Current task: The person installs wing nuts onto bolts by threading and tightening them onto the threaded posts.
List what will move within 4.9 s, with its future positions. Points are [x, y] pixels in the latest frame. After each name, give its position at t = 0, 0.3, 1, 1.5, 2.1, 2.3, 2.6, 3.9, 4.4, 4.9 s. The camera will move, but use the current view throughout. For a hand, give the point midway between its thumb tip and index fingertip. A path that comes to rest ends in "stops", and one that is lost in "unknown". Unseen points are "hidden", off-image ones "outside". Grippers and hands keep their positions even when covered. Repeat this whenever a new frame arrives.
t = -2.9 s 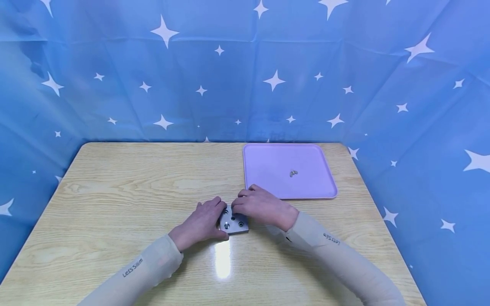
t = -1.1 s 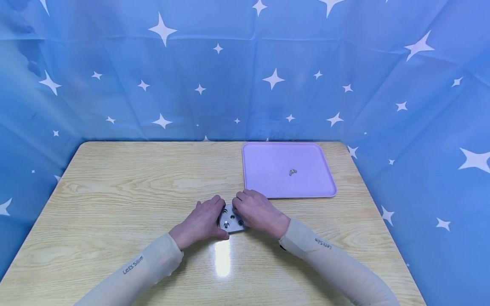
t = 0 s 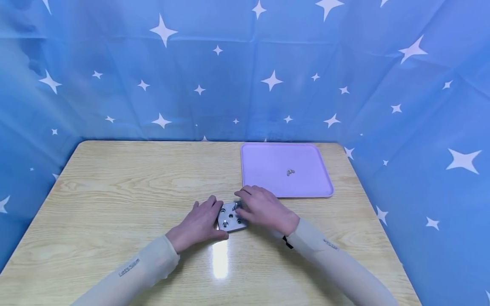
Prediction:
metal wing nut: [236, 207] [236, 207] [232, 204] [221, 202] stops
metal wing nut: [290, 172] [290, 172] [290, 172] [290, 172] [290, 172] hidden hidden [291, 171] [285, 170] [265, 187]
left hand: [231, 222] [229, 220] [222, 225] [220, 231] [228, 211] stops
right hand: [242, 203] [251, 204] [252, 220] [251, 198] [269, 185] [283, 176] [298, 167] [295, 173] [287, 172] [268, 190]

